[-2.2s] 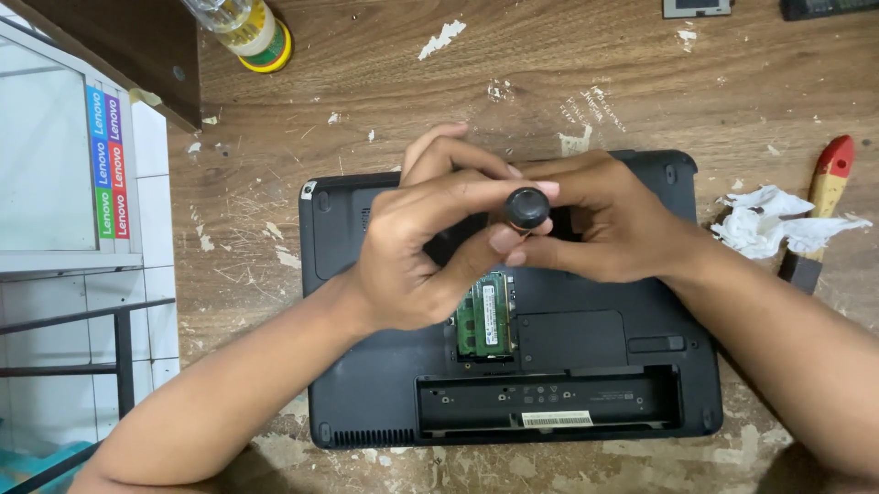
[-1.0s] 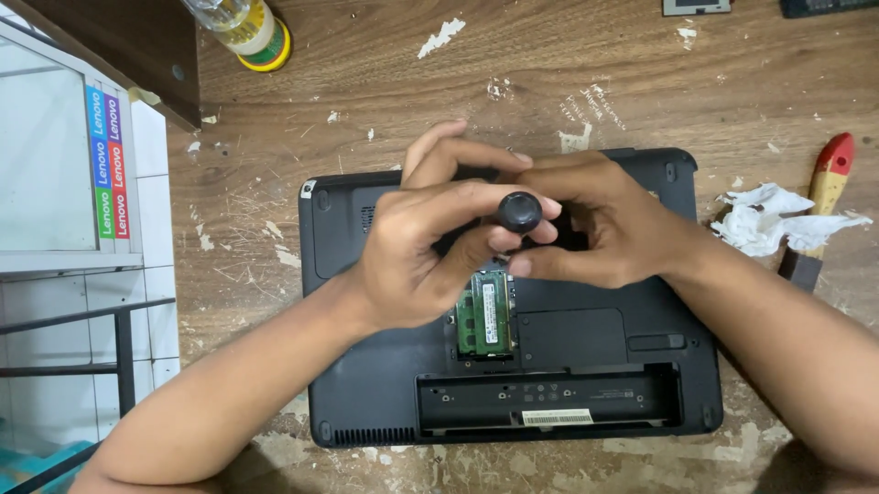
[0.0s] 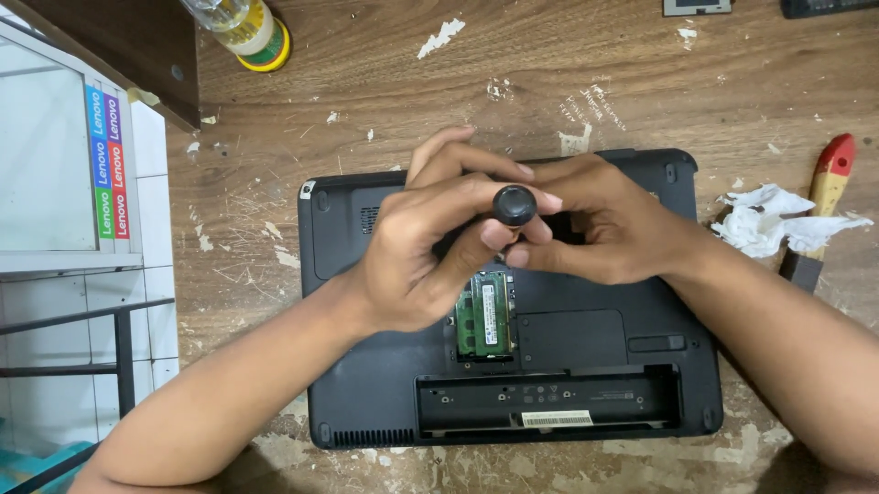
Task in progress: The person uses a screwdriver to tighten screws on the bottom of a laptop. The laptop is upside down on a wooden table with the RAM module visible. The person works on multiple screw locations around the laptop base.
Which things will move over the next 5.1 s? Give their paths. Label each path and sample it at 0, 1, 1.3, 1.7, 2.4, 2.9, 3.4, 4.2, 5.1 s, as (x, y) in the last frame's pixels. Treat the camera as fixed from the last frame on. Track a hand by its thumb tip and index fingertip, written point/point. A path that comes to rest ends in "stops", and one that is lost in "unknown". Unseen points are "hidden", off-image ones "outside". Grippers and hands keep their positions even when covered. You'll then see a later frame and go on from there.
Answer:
left hand: (506, 233)/(543, 209) (505, 226)/(540, 195) (529, 244)/(529, 213) (535, 250)/(522, 185) (531, 252)/(513, 224) (524, 238)/(528, 183) (519, 239)/(528, 205) (519, 218)/(519, 159) (528, 238)/(535, 208)
right hand: (508, 253)/(520, 253) (502, 256)/(499, 250) (500, 274)/(480, 229) (502, 253)/(525, 254) (501, 259)/(544, 245) (498, 263)/(488, 218) (504, 256)/(472, 226) (503, 265)/(489, 230) (503, 273)/(499, 240)

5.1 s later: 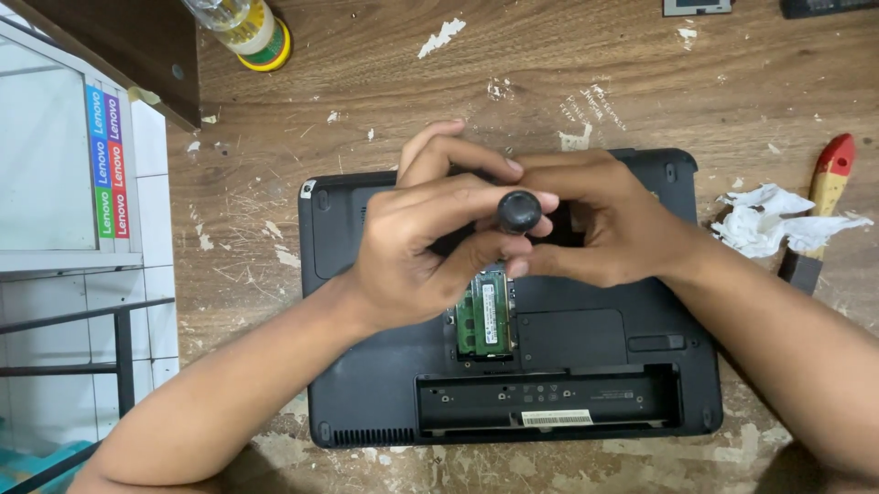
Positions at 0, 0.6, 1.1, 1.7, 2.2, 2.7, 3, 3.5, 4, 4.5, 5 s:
orange and black screwdriver: (516, 221) (511, 213) (521, 217) (532, 231) (528, 227) (521, 215) (505, 219) (496, 222) (507, 230) (531, 227) (521, 227)
left hand: (528, 238)/(536, 208) (514, 232)/(533, 203) (521, 244)/(529, 207) (537, 257)/(517, 220) (528, 250)/(519, 223) (523, 235)/(528, 216) (524, 254)/(543, 203) (529, 253)/(523, 213) (531, 266)/(510, 214) (527, 244)/(517, 213) (522, 253)/(522, 223)
right hand: (504, 272)/(499, 239) (500, 260)/(489, 221) (502, 254)/(520, 235) (506, 286)/(519, 251) (500, 276)/(531, 240) (497, 267)/(528, 242) (504, 256)/(482, 231) (500, 253)/(511, 248) (501, 266)/(515, 247) (500, 275)/(522, 247) (504, 277)/(482, 238)

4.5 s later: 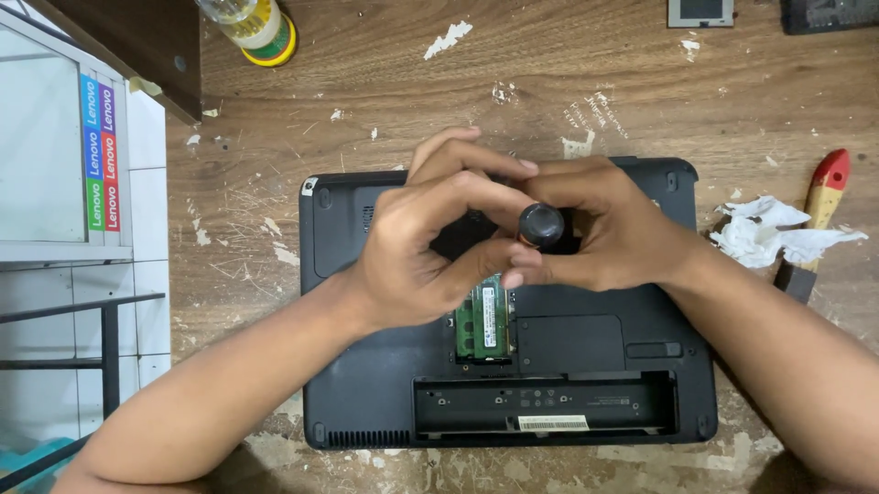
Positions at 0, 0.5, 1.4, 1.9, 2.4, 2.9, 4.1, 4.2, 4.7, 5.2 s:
orange and black screwdriver: (537, 231) (527, 230) (546, 175) (553, 178) (548, 181) (552, 189) (579, 234) (575, 242) (585, 227) (582, 225)
left hand: (533, 247)/(524, 216) (529, 256)/(529, 227) (477, 192)/(499, 161) (478, 192)/(499, 161) (477, 193)/(502, 168) (481, 194)/(502, 168) (489, 224)/(512, 193) (489, 231)/(515, 200) (496, 216)/(514, 222) (494, 226)/(513, 220)
right hand: (504, 277)/(526, 250) (508, 279)/(487, 240) (502, 233)/(512, 208) (504, 230)/(513, 210) (502, 238)/(511, 218) (508, 244)/(520, 224) (505, 265)/(531, 271) (505, 268)/(514, 266) (519, 242)/(545, 251) (522, 240)/(556, 251)

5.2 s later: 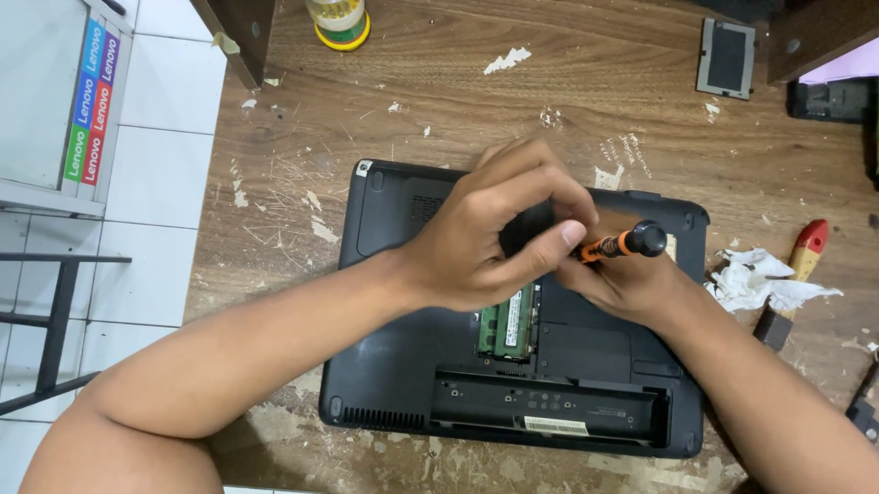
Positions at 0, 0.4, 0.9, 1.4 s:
orange and black screwdriver: (614, 246) (603, 250) (566, 249) (573, 242)
left hand: (579, 225)/(586, 224) (606, 271)/(612, 223) (604, 258)/(616, 235) (594, 255)/(613, 227)
right hand: (556, 252)/(585, 266) (538, 267)/(555, 268) (553, 260)/(547, 240) (574, 251)/(573, 244)

